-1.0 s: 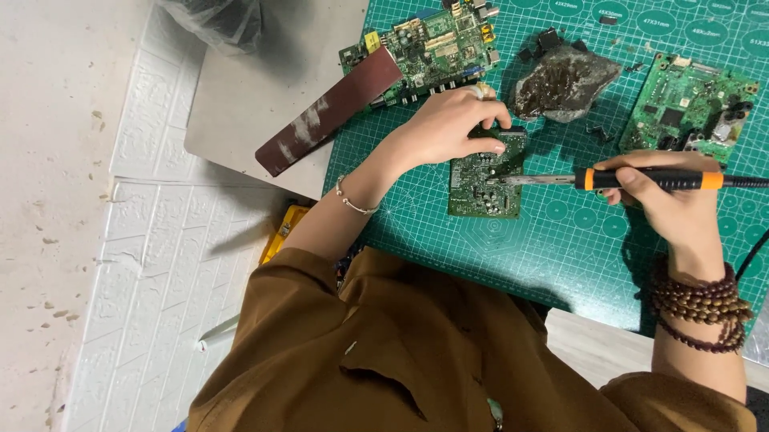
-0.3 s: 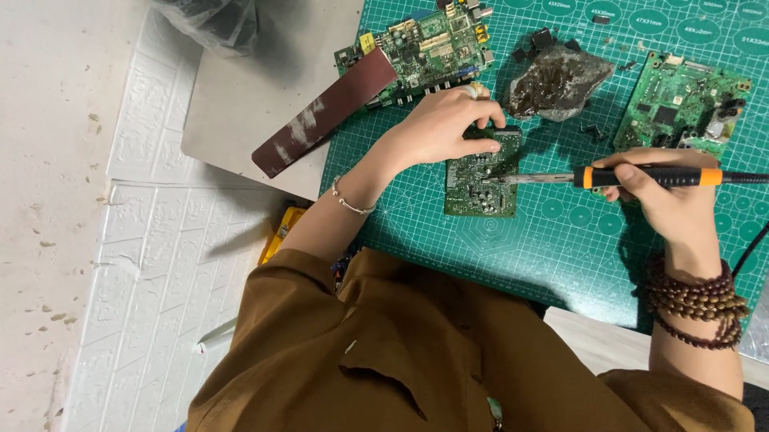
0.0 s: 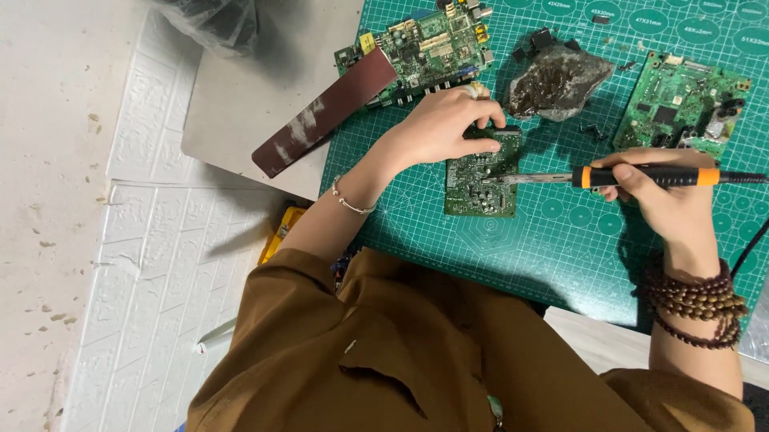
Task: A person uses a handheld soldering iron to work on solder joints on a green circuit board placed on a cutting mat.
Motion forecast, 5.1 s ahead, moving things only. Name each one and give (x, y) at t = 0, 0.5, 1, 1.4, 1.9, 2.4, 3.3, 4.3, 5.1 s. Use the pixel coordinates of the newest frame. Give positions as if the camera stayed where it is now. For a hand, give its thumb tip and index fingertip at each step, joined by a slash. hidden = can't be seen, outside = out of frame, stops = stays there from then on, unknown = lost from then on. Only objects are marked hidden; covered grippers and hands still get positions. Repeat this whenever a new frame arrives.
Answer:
left hand: (496, 146)/(499, 127) (497, 146)/(498, 128) (497, 146)/(498, 127) (497, 146)/(499, 127) (497, 146)/(500, 127) (497, 146)/(498, 127) (495, 111)/(497, 112) outside (522, 147)/(525, 144)

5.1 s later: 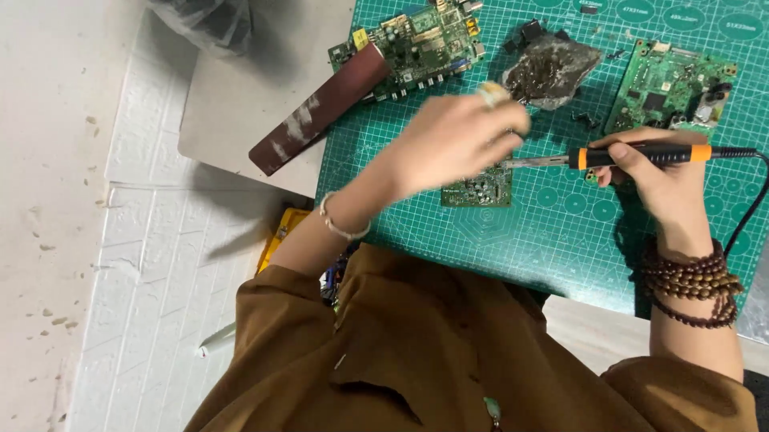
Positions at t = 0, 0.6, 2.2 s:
black and orange soldering iron: (604, 157) (596, 127) (581, 136)
left hand: (513, 136)/(516, 133) (506, 126)/(508, 114) (482, 108)/(509, 117)
right hand: (606, 143)/(595, 144) (613, 129)/(613, 128) unknown

